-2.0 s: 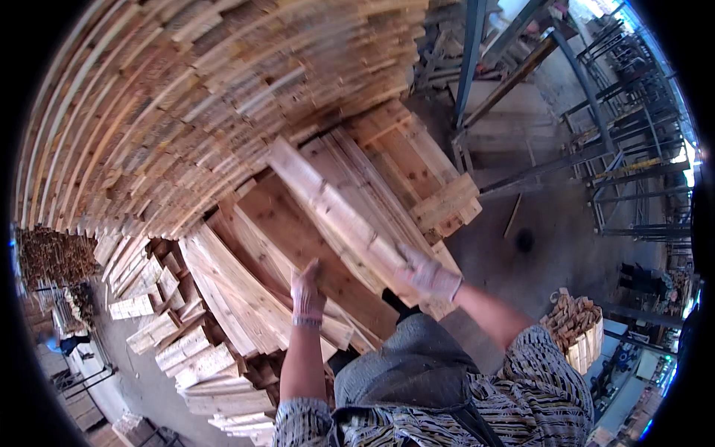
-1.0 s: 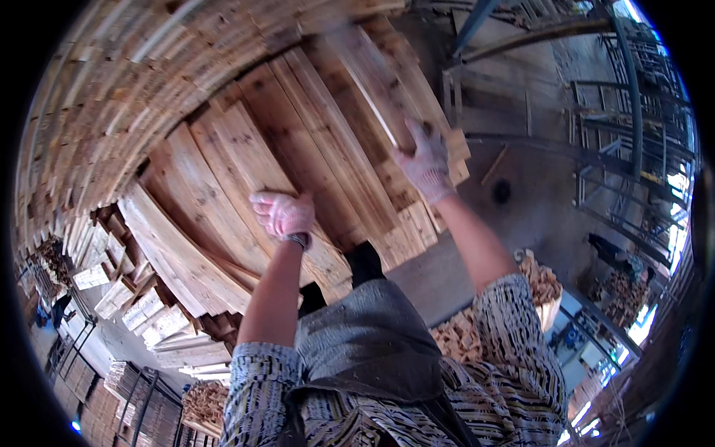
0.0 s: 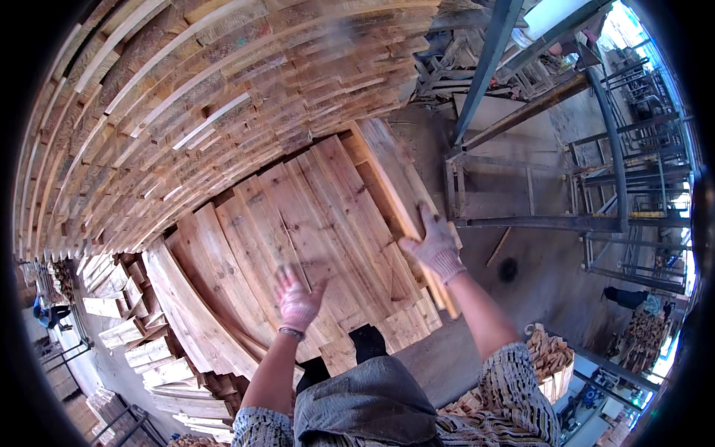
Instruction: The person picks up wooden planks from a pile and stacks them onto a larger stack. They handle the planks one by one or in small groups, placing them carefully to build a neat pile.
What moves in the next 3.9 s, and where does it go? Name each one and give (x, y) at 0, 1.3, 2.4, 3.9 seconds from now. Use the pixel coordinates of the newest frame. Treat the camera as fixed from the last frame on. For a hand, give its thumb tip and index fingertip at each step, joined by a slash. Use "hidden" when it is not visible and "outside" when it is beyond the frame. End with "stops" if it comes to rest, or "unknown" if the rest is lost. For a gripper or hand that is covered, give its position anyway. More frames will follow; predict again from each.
long pale wooden plank: (201, 307) (227, 332) (232, 395) (270, 385)
long reddish wooden plank: hidden hidden (422, 330) (476, 287)
left hand: (326, 282)/(284, 265) (261, 312)/(228, 317) (224, 394)/(228, 380) (280, 368)/(288, 362)
right hand: (405, 242)/(425, 204) (296, 307)/(301, 284) (435, 306)/(442, 304) (503, 238)/(513, 225)

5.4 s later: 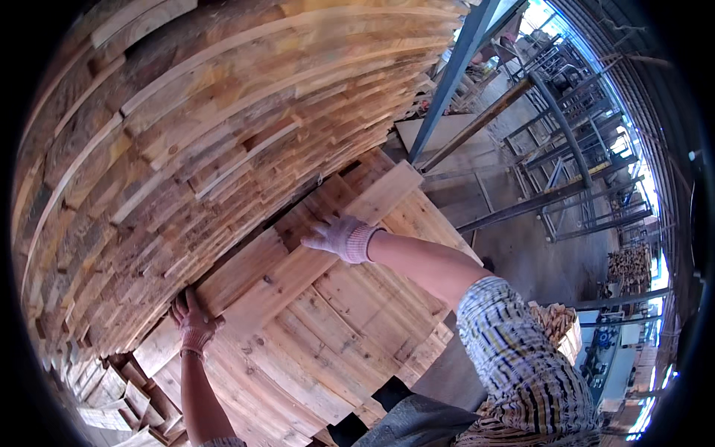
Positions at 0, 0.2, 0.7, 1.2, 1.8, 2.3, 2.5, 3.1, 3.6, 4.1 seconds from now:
long pale wooden plank: (212, 296) (210, 318) (210, 339) stops
long reddish wooden plank: (322, 251) (307, 259) (344, 263) (337, 267) stops
pinkish wooden plank: hidden hidden hidden hidden outside outside outside outside (313, 429) (309, 424)
light tan wooden plank: hidden hidden hidden hidden hidden hidden hidden (305, 407) (412, 302) (421, 305)
left hand: (221, 324)/(184, 287) (224, 337)/(187, 301) (331, 366)/(290, 361) outside outside outside outside outside (317, 421)/(291, 400) (297, 431)/(280, 409)
right hand: (337, 249)/(307, 243) (334, 248)/(307, 245) (381, 211)/(339, 200) (403, 377)/(378, 364) (373, 428)/(357, 420) (368, 404)/(351, 396) (352, 445)/(335, 433) (313, 413)/(293, 372) (431, 309)/(414, 277) (451, 308)/(429, 286)

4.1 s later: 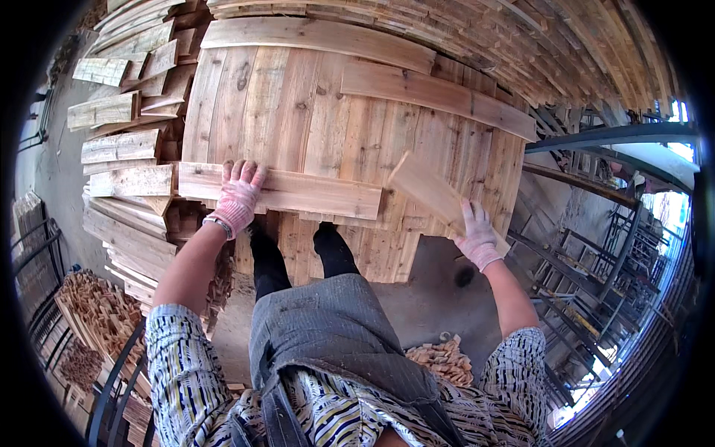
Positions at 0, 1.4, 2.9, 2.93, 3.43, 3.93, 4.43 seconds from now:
large bundle of wooden planks: (128, 229) (135, 243) (123, 279) (126, 282) (116, 235) (350, 131) (330, 119)
left hand: (250, 197)/(261, 164) (162, 262)/(156, 273) (188, 307)/(192, 295) (192, 311)/(196, 299) (169, 289)/(158, 264) (310, 179)/(306, 156) (350, 145)/(301, 100)
right hand: (455, 238)/(463, 203) (207, 211)/(229, 201) (179, 273)/(192, 262) (183, 275)/(194, 264) (167, 254)/(183, 221) (411, 177)/(432, 176) (428, 185)/(456, 165)

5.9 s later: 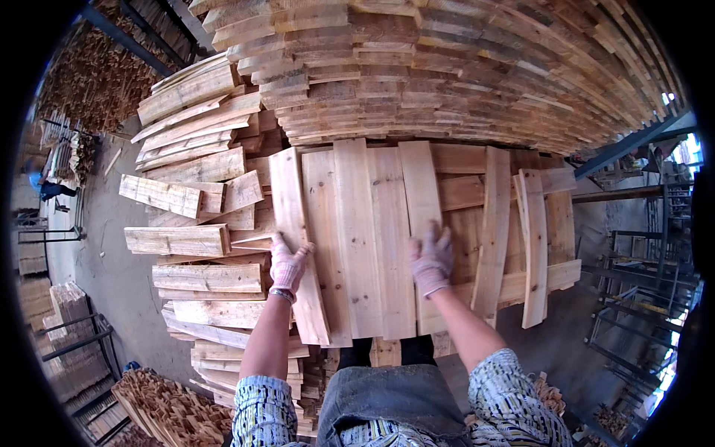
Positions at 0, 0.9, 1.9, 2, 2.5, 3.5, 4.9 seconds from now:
large bundle of wooden planks: (360, 240) (392, 240) (389, 237) (381, 239) (402, 227) (397, 250) (397, 250)
left hand: (312, 245)/(281, 231) (337, 250)/(299, 227) (311, 246)/(284, 235) (307, 247)/(281, 235) (318, 232)/(303, 223) (379, 267)/(325, 248) (300, 299)/(304, 309)
right hand: (421, 241)/(442, 220) (447, 248)/(472, 227) (455, 247)/(474, 228) (449, 247)/(469, 227) (460, 247)/(484, 223) (483, 234)/(499, 207) (295, 249)/(316, 229)

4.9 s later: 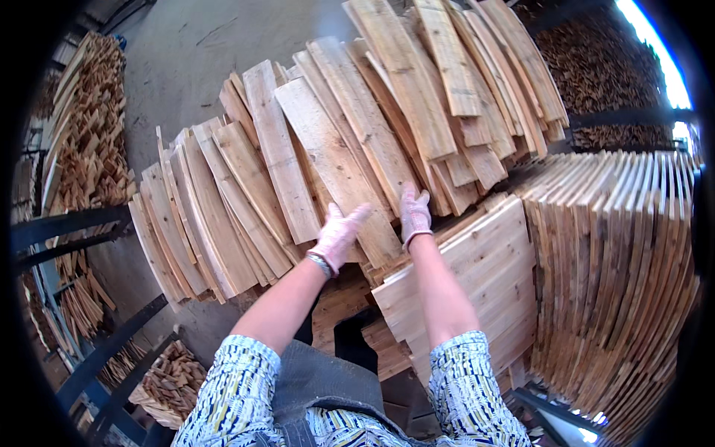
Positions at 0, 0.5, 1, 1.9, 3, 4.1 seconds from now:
small bundle of wooden planks: (349, 145) (306, 144) (299, 198) (501, 293) (496, 347) (496, 366)
left hand: (360, 206)/(327, 207) (289, 188)/(280, 178) (267, 259)/(254, 233) (421, 307)/(434, 256) (430, 304)/(446, 250) unknown
right hand: (408, 180)/(421, 190) (342, 201)/(363, 195) (312, 246)/(326, 235) (448, 329)/(472, 320) (467, 344)/(479, 345) (469, 363)/(484, 364)

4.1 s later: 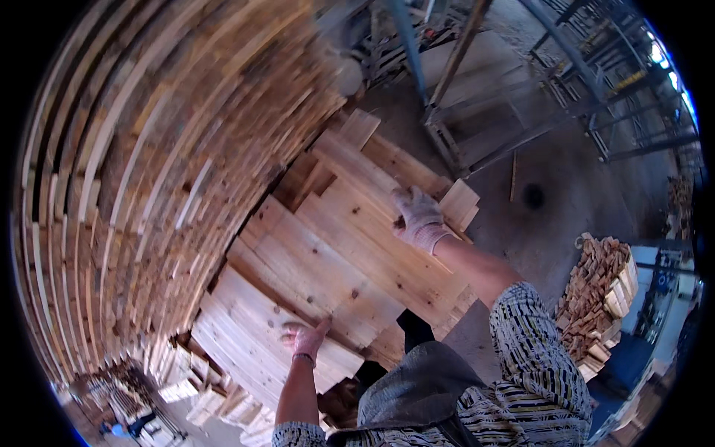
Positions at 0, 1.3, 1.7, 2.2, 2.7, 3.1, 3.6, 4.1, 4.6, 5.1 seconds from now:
pale plank with dark knots: hidden (292, 312) (410, 202) (483, 149) (436, 201) (449, 136) (459, 154) (435, 168) (448, 166) (431, 215)
right hand: (402, 225)/(399, 192) (351, 269)/(356, 242) (429, 245)/(416, 224) (484, 145)/(485, 131) (442, 192)/(441, 191) (446, 117)/(449, 118) (436, 142)/(436, 143) (418, 165)/(414, 173) (449, 159)/(444, 155) (425, 233)/(424, 196)

